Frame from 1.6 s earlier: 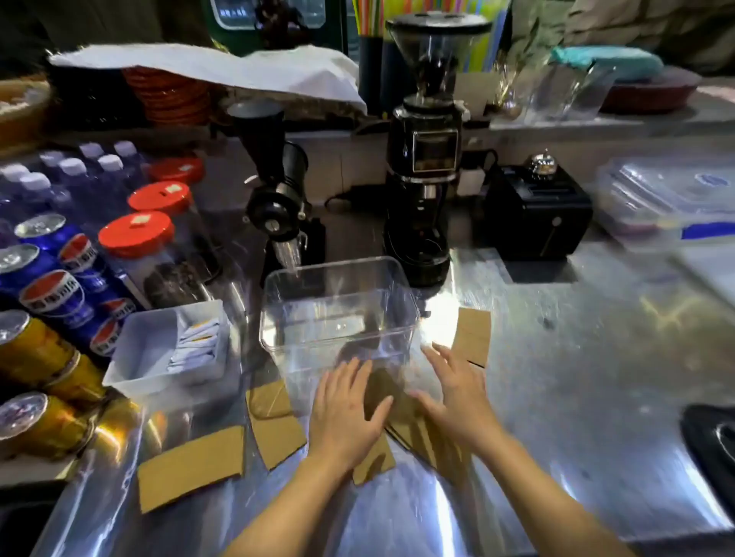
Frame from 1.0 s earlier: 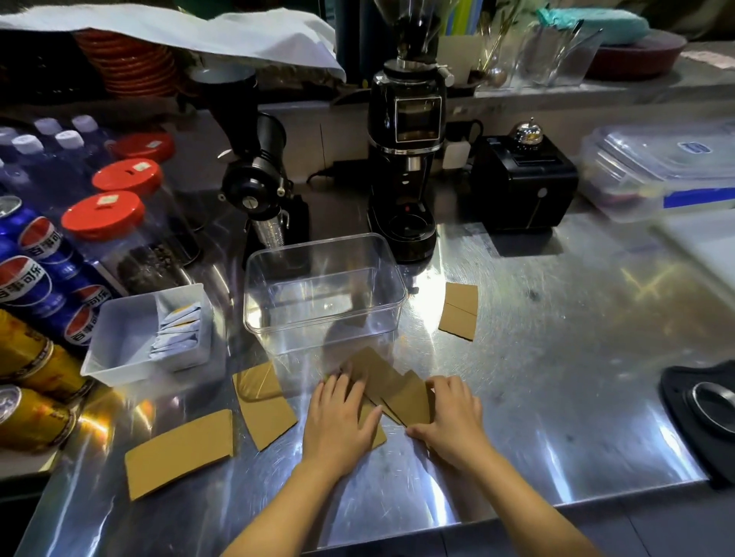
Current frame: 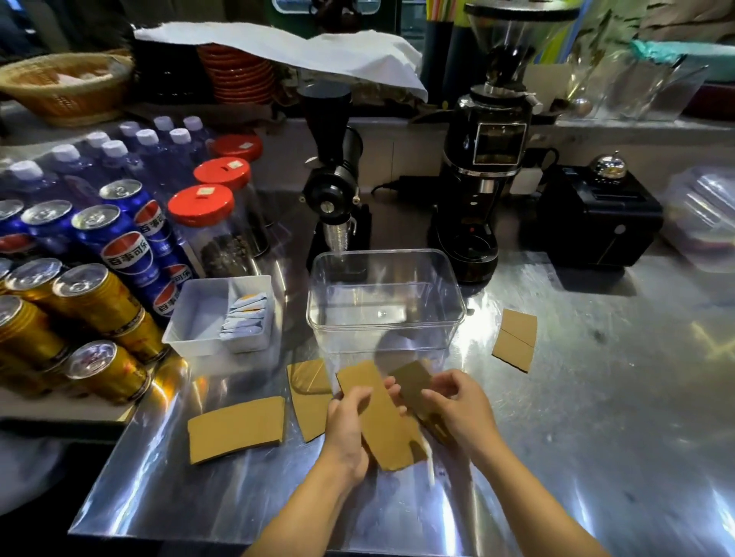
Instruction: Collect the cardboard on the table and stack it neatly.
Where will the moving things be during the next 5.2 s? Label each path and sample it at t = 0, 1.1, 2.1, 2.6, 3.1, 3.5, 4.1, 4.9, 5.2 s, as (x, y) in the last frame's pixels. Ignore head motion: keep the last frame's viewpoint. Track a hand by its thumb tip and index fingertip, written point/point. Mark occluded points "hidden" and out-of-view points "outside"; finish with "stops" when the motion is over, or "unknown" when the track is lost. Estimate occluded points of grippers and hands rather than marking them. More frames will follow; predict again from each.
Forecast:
brown cardboard sleeve: (380, 416) (365, 425) (331, 440) (333, 444) (264, 456) (232, 484) (288, 463) (378, 441) (391, 421)
brown cardboard sleeve: (419, 396) (371, 424) hidden hidden hidden hidden hidden hidden hidden
brown cardboard sleeve: hidden hidden (386, 408) (342, 432) hidden hidden hidden hidden hidden
brown cardboard sleeve: (310, 399) (310, 399) (310, 399) (310, 399) (310, 399) (313, 393) (355, 398) (379, 437) hidden
left hand: (374, 389)/(393, 386) (374, 397)/(393, 386) (333, 386)/(339, 381) (337, 392)/(351, 381) (256, 401)/(270, 389) (235, 428)/(242, 407) (287, 404)/(296, 399) (380, 391)/(380, 372) (380, 364)/(389, 370)
right hand: (420, 391)/(428, 384) (384, 399)/(388, 404) (399, 400)/(408, 402) (349, 416)/(358, 417) (320, 410)/(337, 394) (296, 423)/(339, 386) (367, 408)/(377, 393) (425, 416)/(432, 419) (500, 368)/(509, 376)

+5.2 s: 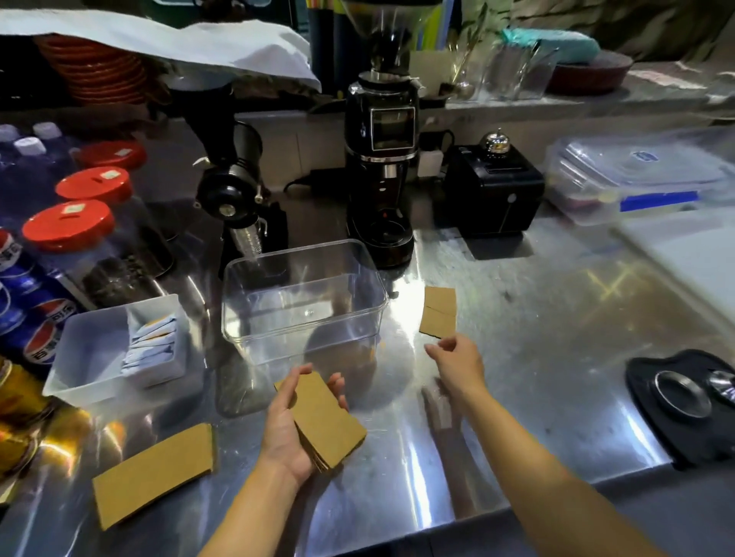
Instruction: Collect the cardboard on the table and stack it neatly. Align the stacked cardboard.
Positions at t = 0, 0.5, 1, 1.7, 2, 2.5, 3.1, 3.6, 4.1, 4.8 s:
brown cardboard sleeve: (322, 420) (380, 376) (386, 369) (364, 380) (344, 385) (356, 372) (378, 367) (378, 373) (376, 375) (332, 368)
brown cardboard sleeve: (439, 312) (437, 306) (435, 299) (370, 368) hidden hidden hidden hidden hidden hidden
left hand: (306, 365)/(317, 369) (366, 327)/(378, 334) (370, 323)/(384, 334) (364, 340)/(347, 336) (342, 357)/(320, 343) (319, 352)/(323, 365) (341, 354)/(356, 361) (360, 359)/(360, 372) (353, 393)/(351, 381) (303, 381)/(296, 358)
right hand: (426, 343)/(436, 349) (420, 317)/(455, 307) (435, 313)/(438, 298) (384, 375)/(372, 367) (363, 365)/(360, 359) (374, 372)/(376, 365) (393, 339)/(389, 343) (392, 343)/(390, 354) (393, 358)/(395, 351) (363, 356)/(363, 338)

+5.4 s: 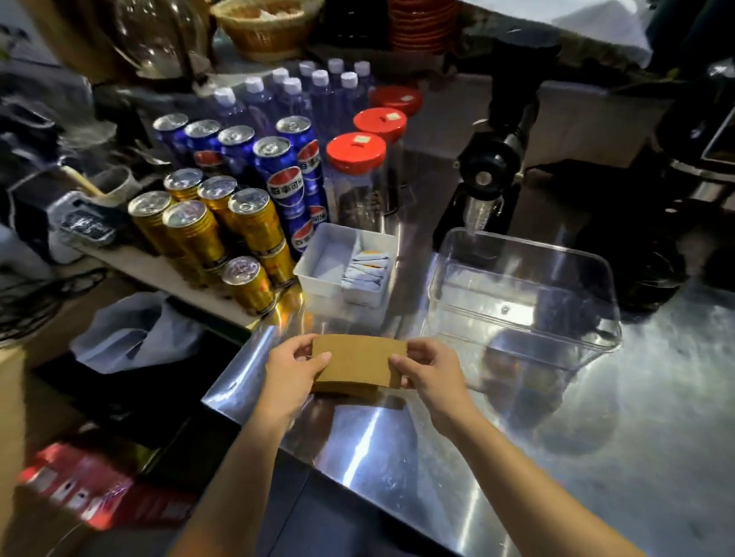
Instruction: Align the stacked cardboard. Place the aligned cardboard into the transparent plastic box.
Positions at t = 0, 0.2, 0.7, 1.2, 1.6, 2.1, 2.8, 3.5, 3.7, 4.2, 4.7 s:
brown cardboard sleeve: (358, 361) (344, 363) (341, 371) (393, 371) (479, 398) (481, 407) (481, 400) (487, 402) (488, 402) (493, 395) (540, 273)
pile of brown cardboard sleeves: (350, 389) (350, 389) (350, 389) (394, 349) (484, 384) hidden hidden hidden hidden hidden hidden
left hand: (327, 354)/(322, 334) (313, 357)/(309, 340) (323, 364)/(299, 354) (377, 378)/(374, 355) (467, 410)/(458, 375) (456, 361)/(476, 363) (471, 375)/(470, 356) (450, 409)/(457, 374) (450, 408)/(456, 375) (457, 397)/(460, 370) (503, 282)/(503, 259)
right hand: (391, 359)/(397, 348) (375, 360)/(382, 352) (361, 367)/(385, 365) (406, 388)/(411, 369) (485, 425)/(505, 391) (532, 390)/(511, 393) (539, 386)/(515, 401) (514, 396)/(517, 386) (503, 439)/(527, 393) (518, 431)/(535, 396) (574, 302)/(590, 278)

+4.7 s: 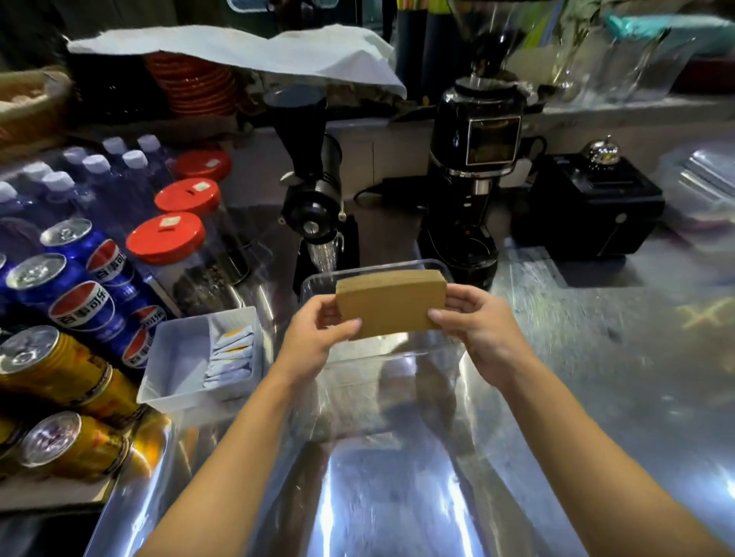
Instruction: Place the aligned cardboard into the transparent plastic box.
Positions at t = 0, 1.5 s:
brown cardboard sleeve: (390, 302) (376, 307)
left hand: (362, 325)/(354, 301) (358, 305)/(348, 309)
right hand: (426, 317)/(431, 290) (400, 298)/(411, 300)

